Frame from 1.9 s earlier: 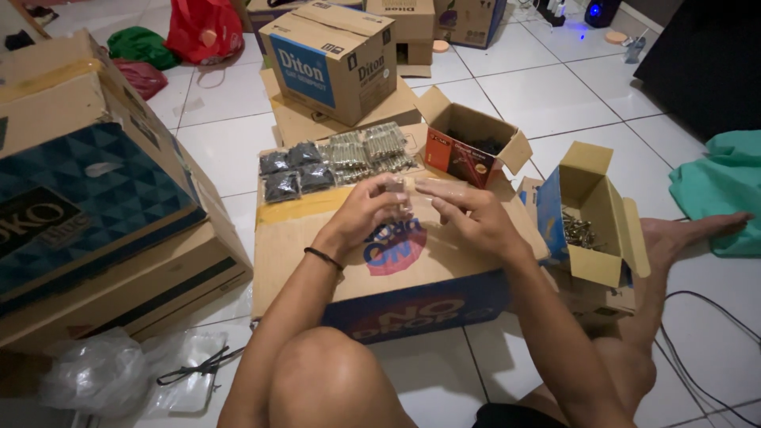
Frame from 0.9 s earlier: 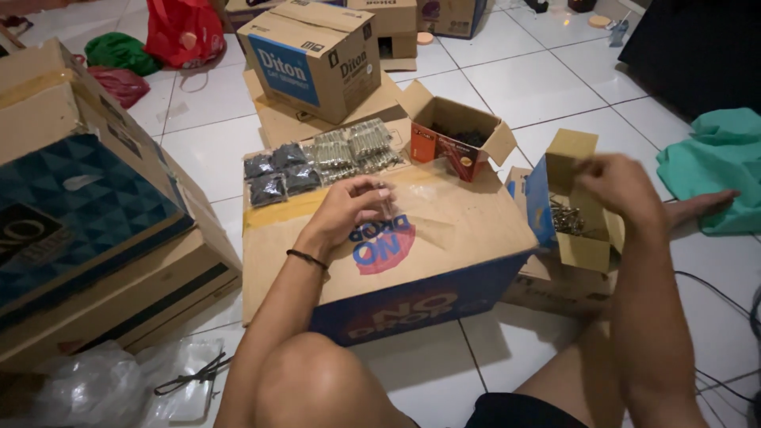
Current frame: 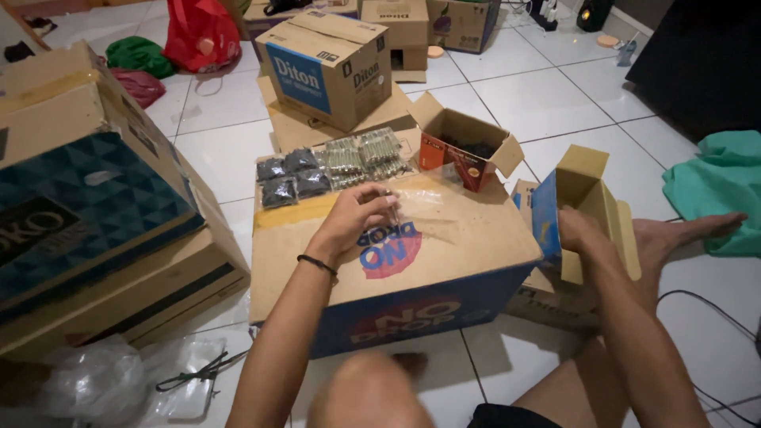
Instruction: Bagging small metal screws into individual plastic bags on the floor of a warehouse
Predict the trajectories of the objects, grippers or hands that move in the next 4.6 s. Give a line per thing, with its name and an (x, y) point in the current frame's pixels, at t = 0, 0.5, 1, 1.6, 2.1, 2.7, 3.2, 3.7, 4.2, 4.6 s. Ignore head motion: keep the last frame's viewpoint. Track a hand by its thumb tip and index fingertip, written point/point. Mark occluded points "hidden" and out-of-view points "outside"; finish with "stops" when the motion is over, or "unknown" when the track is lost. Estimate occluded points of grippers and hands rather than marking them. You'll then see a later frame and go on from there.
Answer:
small clear plastic bag: (408, 208) (405, 207) (404, 207) (400, 215) (404, 219) (401, 222) stops
metal screw: hidden hidden hidden (585, 190) (486, 177) (417, 212) hidden hidden hidden hidden
left hand: (397, 199)/(393, 194) (393, 200)/(390, 194) (392, 201)/(391, 194) (389, 209)/(392, 206) (394, 213)/(391, 202) (401, 222)/(398, 212) (401, 220)/(398, 208) (400, 220)/(396, 203) (403, 225)/(396, 210) (398, 220)/(392, 215)
right hand: (542, 233)/(542, 221) (548, 218)/(559, 207) (551, 210)/(555, 205) (579, 199)/(587, 185) (493, 180)/(503, 171) (429, 235)/(410, 205) (420, 226)/(413, 215) (417, 233)/(401, 214) (427, 216)/(410, 212) (438, 231)/(418, 221)

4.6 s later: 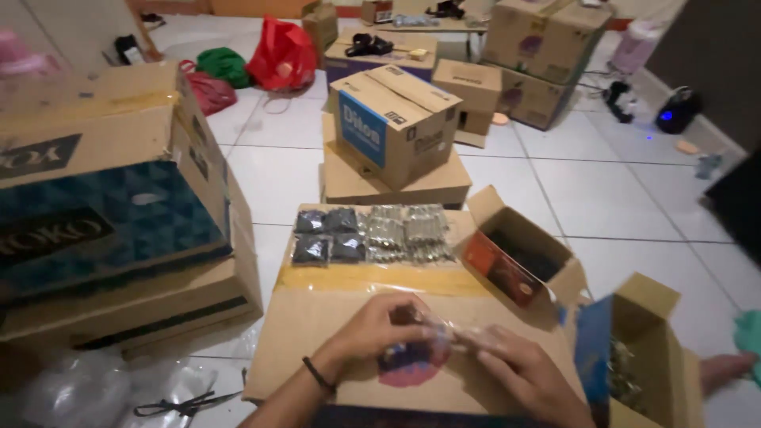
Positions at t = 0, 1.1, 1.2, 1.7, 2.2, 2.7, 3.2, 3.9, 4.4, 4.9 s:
small clear plastic bag: (434, 329) (428, 304) (433, 321) (432, 338) (415, 344) (401, 339) (408, 340) (406, 340) (406, 344) (413, 340)
metal screw: hidden hidden hidden hidden hidden hidden hidden hidden (617, 346) (488, 341)
left hand: (437, 335)/(430, 326) (417, 304)/(418, 296) (424, 326)/(423, 311) (421, 332)/(416, 315) (406, 338)/(406, 315) (393, 335)/(387, 302) (396, 337)/(391, 307) (400, 342)/(395, 312) (398, 341)/(396, 322) (403, 343)/(398, 311)
right hand: (479, 353)/(456, 332) (486, 331)/(484, 321) (487, 343)/(492, 342) (499, 339)/(491, 334) (609, 371)/(611, 322) (574, 348)/(582, 327) (579, 352)/(583, 335) (607, 347)/(603, 335) (637, 350)/(615, 331) (502, 334)/(520, 330)

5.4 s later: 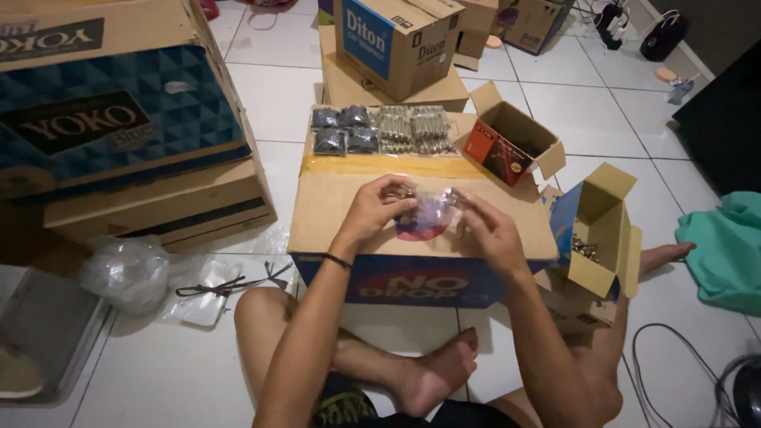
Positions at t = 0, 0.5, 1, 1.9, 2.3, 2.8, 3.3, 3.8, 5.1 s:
right hand: (463, 210)/(458, 190) (468, 203)/(474, 196) (459, 205)/(459, 201) (456, 216)/(454, 217) (442, 228)/(448, 229) (452, 221)/(455, 221) (588, 219)/(595, 206) (556, 238)/(557, 222) (579, 231)/(580, 214)

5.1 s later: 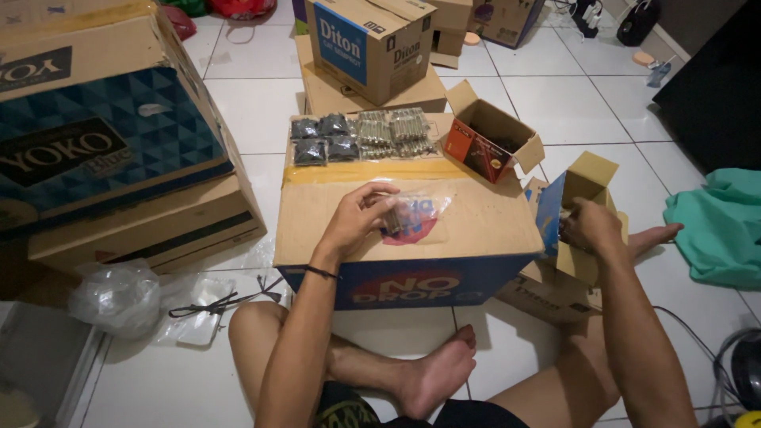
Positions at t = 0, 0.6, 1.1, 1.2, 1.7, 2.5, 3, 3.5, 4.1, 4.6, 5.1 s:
metal screw: hidden (570, 204) (465, 195) (461, 193) hidden hidden hidden hidden hidden hidden hidden
left hand: (395, 202)/(395, 188) (394, 208)/(398, 194) (394, 208)/(395, 186) (393, 206)/(394, 185) (394, 207)/(394, 187) (394, 206)/(395, 185) (393, 209)/(393, 186) stops
right hand: (568, 221)/(568, 204) (567, 197)/(577, 199) (482, 185)/(488, 187) (468, 191)/(480, 183) (469, 204)/(466, 193) (428, 218)/(417, 203) (425, 230)/(420, 208) (418, 226)/(410, 211) (414, 236)/(405, 210) (429, 230)/(413, 217) (562, 192)/(567, 177)

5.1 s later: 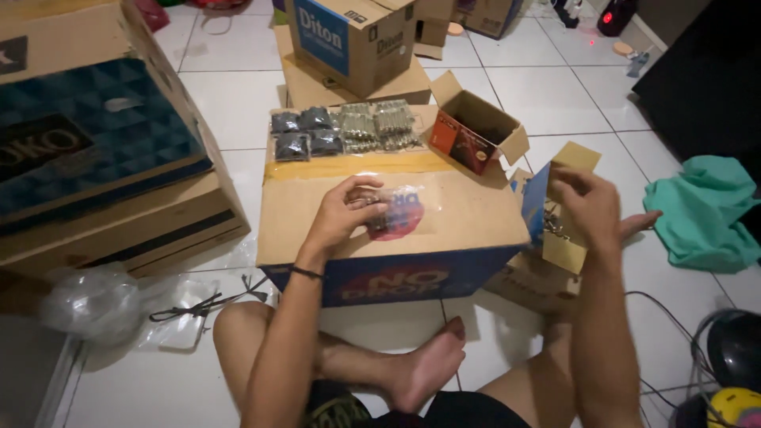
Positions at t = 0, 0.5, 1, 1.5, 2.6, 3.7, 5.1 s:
metal screw: hidden hidden hidden (554, 200) (566, 196) (432, 192) hidden
right hand: (549, 183)/(553, 168) (529, 226)/(530, 201) (526, 217)/(530, 213) (551, 204)/(557, 201) (560, 198)/(571, 187) (444, 183)/(441, 180) (409, 223)/(401, 210)

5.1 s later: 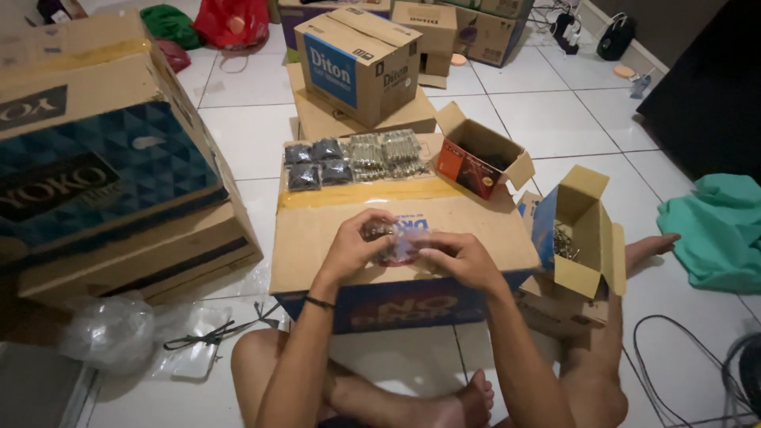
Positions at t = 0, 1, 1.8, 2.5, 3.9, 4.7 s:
metal screw: hidden (439, 241) (482, 234) hidden (487, 211) (479, 232)
right hand: (420, 251)/(411, 238) (444, 238)/(443, 242) (480, 230)/(486, 236) (486, 204)/(474, 195) (495, 226)/(494, 210) (481, 237)/(486, 220)

